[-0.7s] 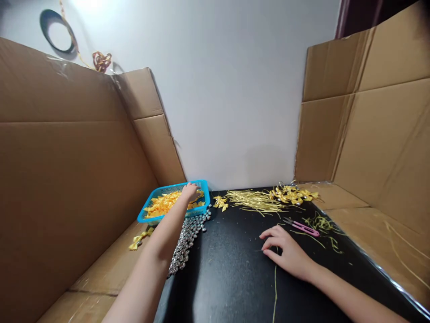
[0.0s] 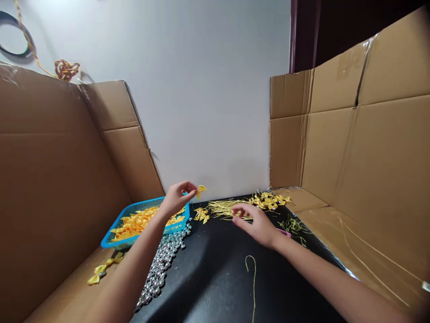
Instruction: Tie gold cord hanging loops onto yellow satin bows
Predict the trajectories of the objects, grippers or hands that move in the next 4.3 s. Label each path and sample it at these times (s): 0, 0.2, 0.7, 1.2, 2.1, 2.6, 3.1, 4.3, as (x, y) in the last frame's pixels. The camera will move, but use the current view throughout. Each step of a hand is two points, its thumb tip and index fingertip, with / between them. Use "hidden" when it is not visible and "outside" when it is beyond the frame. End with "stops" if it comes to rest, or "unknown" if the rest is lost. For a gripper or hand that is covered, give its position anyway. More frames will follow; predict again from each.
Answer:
yellow satin bow: (200, 190) (219, 210) (222, 211) (224, 209) (225, 211) (227, 213) (224, 215) (229, 225)
left hand: (196, 190)/(196, 192) (219, 206)/(217, 209) (221, 205)/(217, 219) (224, 210)/(229, 198) (225, 215)/(224, 209) (223, 218)/(223, 221) (224, 223)/(220, 225) (230, 220)/(228, 228)
right hand: (232, 219)/(230, 214) (222, 204)/(224, 210) (220, 201)/(221, 211) (226, 201)/(223, 208) (229, 213)/(230, 212) (226, 222)/(230, 219) (226, 224)/(230, 224) (226, 222)/(225, 226)

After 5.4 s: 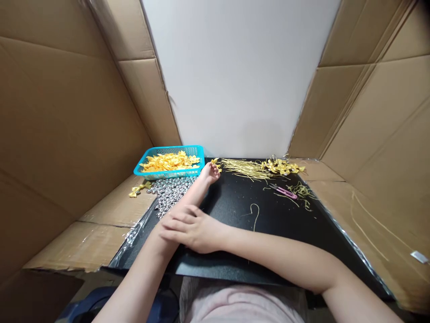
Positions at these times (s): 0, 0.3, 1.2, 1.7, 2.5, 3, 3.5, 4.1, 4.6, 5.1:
yellow satin bow: (221, 160) (218, 158) (241, 172) (241, 170) (288, 146) (318, 138) (311, 130) (297, 125) (287, 136) (279, 146)
right hand: (183, 235)/(164, 231) (164, 235)/(150, 236) (244, 175)/(242, 175) (243, 172)/(243, 171) (277, 147)/(275, 153) (316, 141)/(308, 142) (311, 133)/(302, 131) (293, 128)/(295, 130) (285, 139)/(286, 141) (277, 148)/(278, 149)

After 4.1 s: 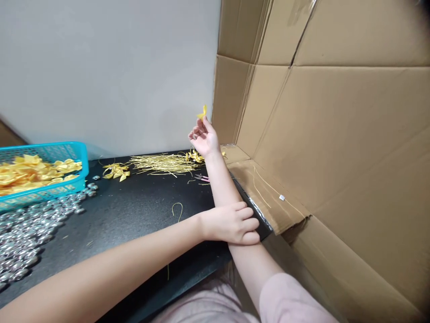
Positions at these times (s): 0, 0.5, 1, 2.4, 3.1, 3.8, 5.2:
yellow satin bow: (203, 113) (200, 126) (197, 137) (204, 121) (204, 123) (220, 128) (248, 138)
left hand: (255, 231)/(248, 234) (239, 244)/(251, 232) (203, 185)/(212, 169) (273, 319)/(299, 300) (271, 279)/(281, 270) (252, 269)/(262, 228) outside
right hand: (202, 117)/(202, 119) (199, 129)/(199, 131) (195, 139)/(196, 140) (203, 124)/(200, 124) (204, 125)/(202, 125) (219, 131)/(219, 132) (245, 140)/(246, 140)

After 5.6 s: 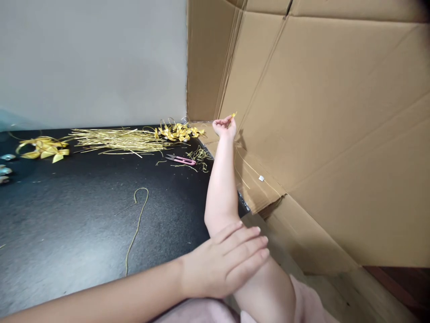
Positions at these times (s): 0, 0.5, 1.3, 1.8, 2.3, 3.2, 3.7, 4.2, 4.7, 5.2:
yellow satin bow: (233, 116) (238, 115) (220, 120) (119, 88) (97, 100) (81, 198) (82, 203) (74, 201) (67, 199) (59, 197)
left hand: (245, 267)/(262, 252) (251, 272)/(266, 263) (260, 287)/(277, 281) (226, 248)/(242, 233) (223, 249)/(214, 216) (65, 200)/(59, 195) (80, 211)/(79, 208) (79, 209)/(77, 209) (80, 211)/(80, 207) (162, 241)/(189, 226)
right hand: (231, 118)/(231, 118) (235, 117)/(235, 118) (218, 120)/(218, 121) (125, 94)/(120, 91) (100, 106)/(98, 106) (93, 199)/(97, 199) (85, 203)/(99, 200) (80, 207)/(91, 209) (80, 205)/(91, 208) (69, 203)/(81, 207)

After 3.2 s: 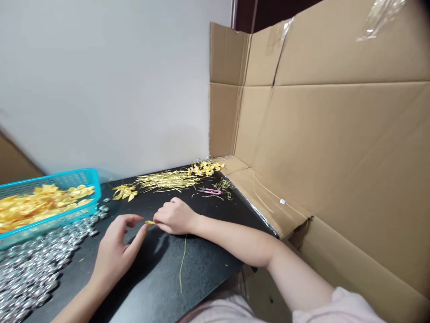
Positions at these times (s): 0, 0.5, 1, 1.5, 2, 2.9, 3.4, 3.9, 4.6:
yellow satin bow: (150, 223) (150, 227) (146, 226) (141, 224) (137, 223) (114, 251) (134, 233) (159, 224) (159, 229)
left hand: (145, 223)/(140, 221) (150, 233)/(148, 231) (148, 232)/(147, 232) (148, 234)/(147, 231) (207, 258)/(227, 243) (230, 295)/(245, 250) (206, 269)/(231, 256) (156, 233)/(155, 228) (158, 233)/(157, 233)
right hand: (156, 224)/(158, 225) (152, 227)/(158, 226) (148, 231)/(153, 233) (148, 229)/(152, 232) (143, 228)/(147, 232) (117, 257)/(125, 263) (139, 234)/(146, 236) (163, 224)/(164, 225) (164, 229)/(164, 230)

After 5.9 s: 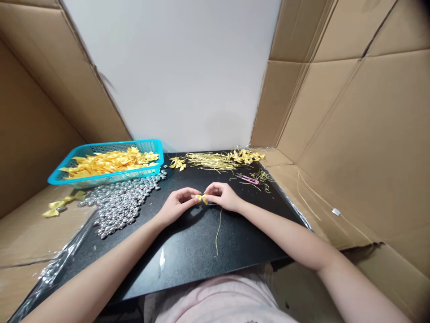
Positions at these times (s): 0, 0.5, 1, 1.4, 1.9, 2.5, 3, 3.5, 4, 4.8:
gold cord: (219, 225) (219, 225) (220, 223) (219, 222) (216, 223) (204, 240) (199, 218) (195, 198) (217, 183) (206, 183)
yellow satin bow: (202, 198) (197, 192) (196, 191) (194, 191) (195, 192) (202, 173) (208, 164) (187, 150) (201, 143) (193, 152)
left hand: (201, 199)/(201, 197) (196, 193)/(193, 192) (197, 197)/(199, 186) (198, 195)/(196, 192) (199, 193)/(198, 194) (198, 167)/(201, 168) (204, 158)/(207, 159) (187, 145)/(191, 144) (207, 147)/(204, 144) (194, 144)/(198, 144)
right hand: (202, 198)/(204, 196) (213, 205)/(216, 205) (211, 200)/(212, 204) (209, 189)/(211, 189) (209, 189)/(209, 190) (190, 202)/(183, 193) (119, 236)/(101, 220) (188, 153)/(188, 152) (217, 136)/(217, 146) (155, 257)/(116, 245)

